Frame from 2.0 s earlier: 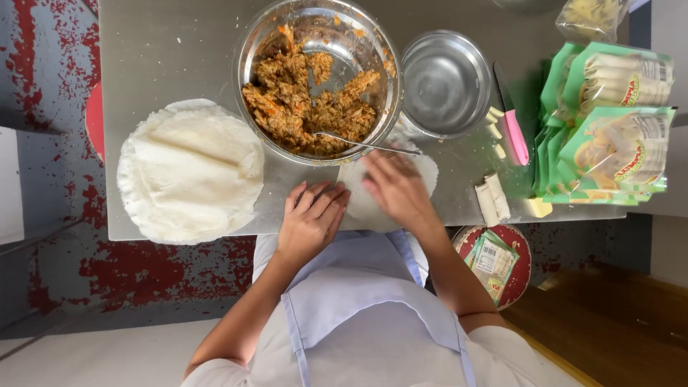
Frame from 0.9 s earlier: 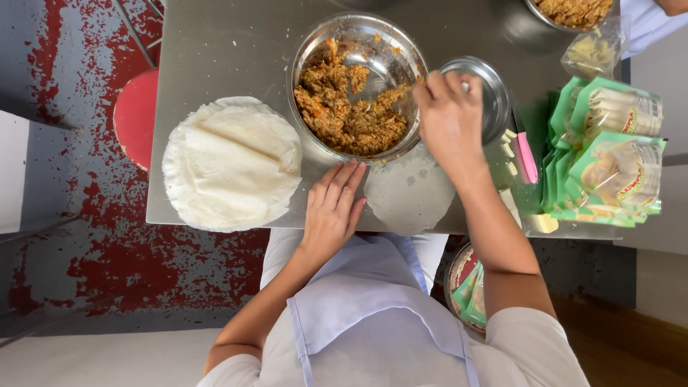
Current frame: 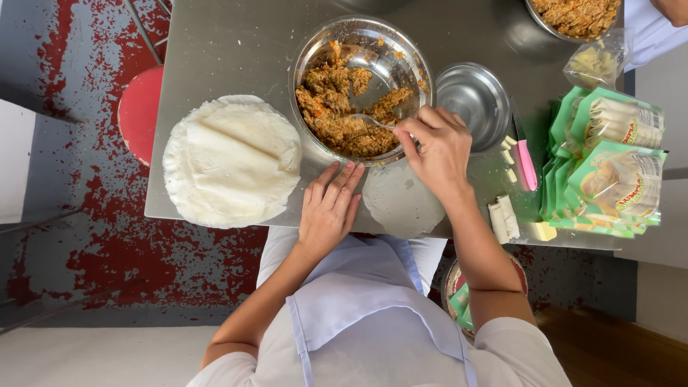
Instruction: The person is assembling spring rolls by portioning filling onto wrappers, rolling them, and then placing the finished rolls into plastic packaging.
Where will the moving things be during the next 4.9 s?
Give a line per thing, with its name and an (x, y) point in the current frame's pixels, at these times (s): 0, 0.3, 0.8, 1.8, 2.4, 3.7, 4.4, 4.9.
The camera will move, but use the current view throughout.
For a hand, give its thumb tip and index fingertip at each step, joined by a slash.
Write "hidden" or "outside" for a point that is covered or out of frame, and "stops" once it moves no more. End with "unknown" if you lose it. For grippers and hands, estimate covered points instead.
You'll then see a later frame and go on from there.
metal fork: (385, 126) (399, 147) (444, 207) (425, 218) (430, 214) (411, 156) stops
small cheese stick: (505, 145) (505, 145) (505, 145) (505, 145) (505, 145) (505, 145) (513, 138) (410, 207)
portion of orange filling: hidden (358, 150) (412, 206) stops
left hand: (359, 191)/(364, 167) (360, 193)/(365, 168) (387, 232)/(393, 221) (393, 224)/(395, 224) (389, 224)/(392, 226) (385, 223)/(391, 221) (386, 221)/(394, 221) (390, 228)/(394, 226)
right hand: (400, 128)/(401, 135) (406, 147)/(412, 149) (461, 207)/(462, 211) (449, 220)/(450, 229) (448, 222)/(451, 226) (523, 177)/(530, 159) (516, 142)/(516, 140) (413, 210)/(410, 209)

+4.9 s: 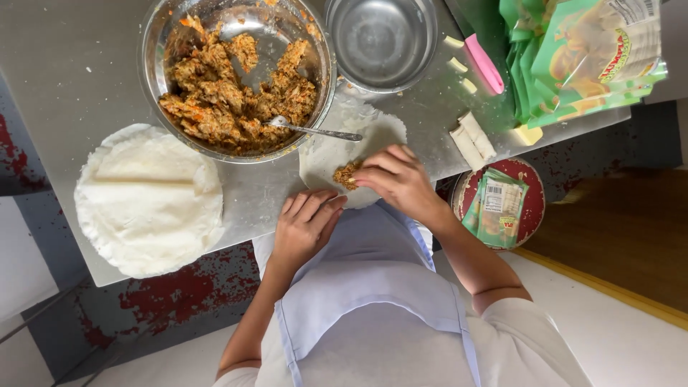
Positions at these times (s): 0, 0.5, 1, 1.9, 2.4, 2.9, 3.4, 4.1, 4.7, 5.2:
spring roll wrapper: (350, 157) (353, 152) (348, 160) (354, 160) (356, 163) (356, 164) (355, 161) (355, 164) (349, 148) (350, 140)
left hand: (340, 206)/(345, 202) (357, 203)/(359, 205) (356, 181)/(349, 186) (352, 180)/(351, 179) (341, 186)/(343, 168) (327, 184)/(329, 167) (352, 172)/(352, 173) (356, 172)/(356, 168) (346, 149)/(341, 152) (340, 146)/(337, 142)
right hand: (356, 180)/(355, 178) (357, 187)/(354, 175) (362, 155)/(368, 157) (359, 181)/(362, 172) (370, 182)/(372, 156) (382, 173)/(375, 147) (374, 173)/(367, 166) (362, 167)/(354, 166) (351, 157)/(350, 151) (360, 141)/(366, 143)

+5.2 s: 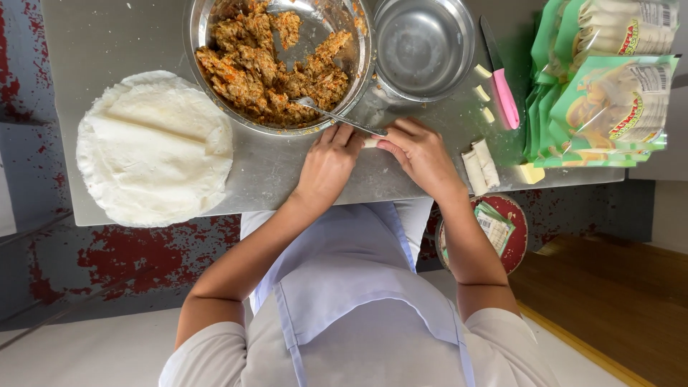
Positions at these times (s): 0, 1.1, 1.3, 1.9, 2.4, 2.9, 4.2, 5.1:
spring roll wrapper: (370, 141) (367, 115) (371, 138) (363, 147) (462, 179) stops
left hand: (358, 144)/(356, 140) (355, 132)/(358, 124) (362, 145)/(362, 137) (366, 155)/(359, 137) (417, 203)/(424, 176) (471, 193)/(480, 159) (392, 194)/(396, 183) (68, 142)/(72, 142)
right hand: (381, 143)/(385, 146) (372, 114)/(370, 105) (371, 139)/(374, 129) (366, 150)/(369, 144) (464, 186)/(474, 189) (490, 174)/(498, 167) (458, 211)/(454, 208) (355, 180)/(347, 175)

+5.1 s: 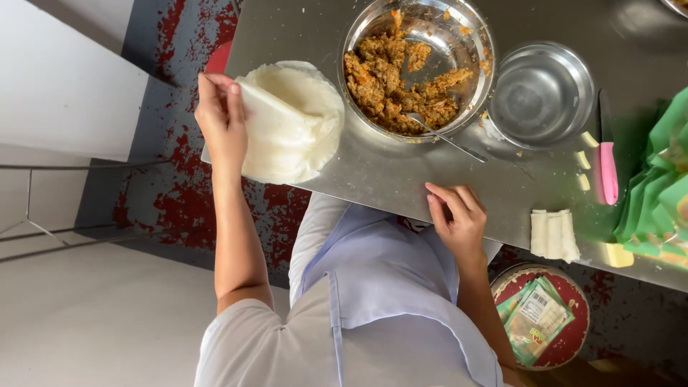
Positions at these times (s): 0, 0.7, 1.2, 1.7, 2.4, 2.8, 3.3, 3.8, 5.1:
metal fork: (446, 140) (446, 140) (446, 140) (446, 140) (446, 140) (446, 140) (446, 140) (446, 140) (424, 94)
spring roll wrapper: (275, 127) (432, 205) (450, 179) (440, 188) stops
left hand: (231, 85)/(233, 86) (409, 198)/(436, 165) (423, 194)/(431, 193) (420, 229)/(418, 224) (452, 193)/(465, 161) (459, 192)/(474, 157) (456, 204)/(471, 164) (412, 194)/(420, 166) (380, 165)/(386, 141)
right hand: (432, 193)/(426, 185) (452, 203)/(457, 179) (472, 215)/(456, 203) (502, 190)/(499, 180) (490, 198)/(501, 197) (489, 204)/(478, 202) (505, 216)/(482, 212) (464, 158)/(464, 141) (466, 103)/(442, 96)

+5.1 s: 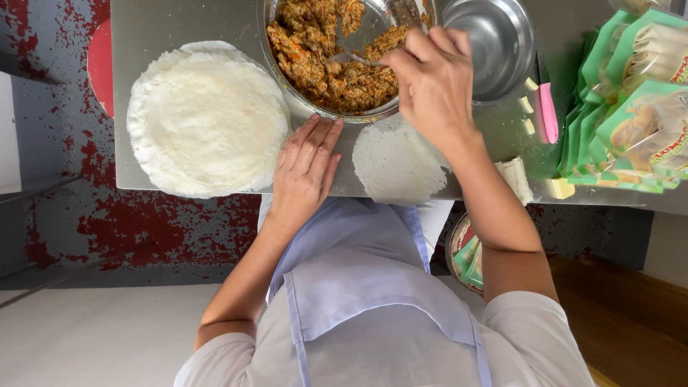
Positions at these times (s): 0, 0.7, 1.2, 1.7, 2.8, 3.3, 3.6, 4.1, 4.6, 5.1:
metal fork: (369, 61) (384, 61) (441, 174) (437, 181) (391, 105) stops
small cheese stick: (526, 104) (526, 104) (526, 104) (526, 104) (526, 104) (524, 108) (410, 181) hidden hidden hidden
left hand: (337, 151)/(338, 123) (336, 151)/(339, 125) (384, 203)/(388, 197) (391, 196)/(391, 197) (383, 197)/(391, 196) (385, 195)/(393, 198) (385, 195)/(391, 197) (392, 199)/(391, 200) (404, 176)/(404, 171) (404, 182)/(398, 183)
right hand: (415, 65)/(389, 61) (394, 57)/(398, 62) (461, 176)/(459, 179) (463, 179)/(461, 186) (457, 125)/(458, 103) (529, 109)/(533, 114) (418, 174)/(420, 183) (411, 198)/(408, 186) (409, 159)/(420, 148) (405, 182)/(408, 180)

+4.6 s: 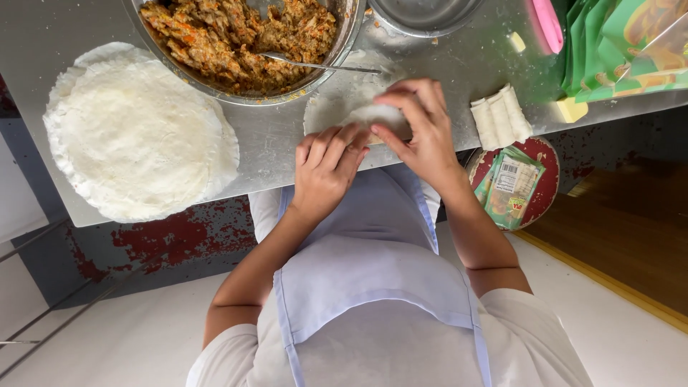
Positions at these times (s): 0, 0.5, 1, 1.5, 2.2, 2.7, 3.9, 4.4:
spring roll wrapper: (368, 116) (368, 117) (369, 128) (368, 130) (365, 123) (365, 123) (366, 88) (361, 66)
left hand: (365, 143)/(365, 136) (366, 150)/(362, 151) (350, 156)/(353, 134) (330, 135)/(327, 139) (353, 134)/(361, 135) (359, 130)/(361, 128) (341, 91)/(354, 77) (338, 95)/(351, 72)
right hand: (369, 121)/(377, 105) (372, 147)/(375, 144) (385, 154)/(390, 119) (409, 123)/(405, 125) (378, 132)/(374, 126) (377, 116)/(375, 118) (382, 83)/(380, 82) (378, 69)/(369, 65)

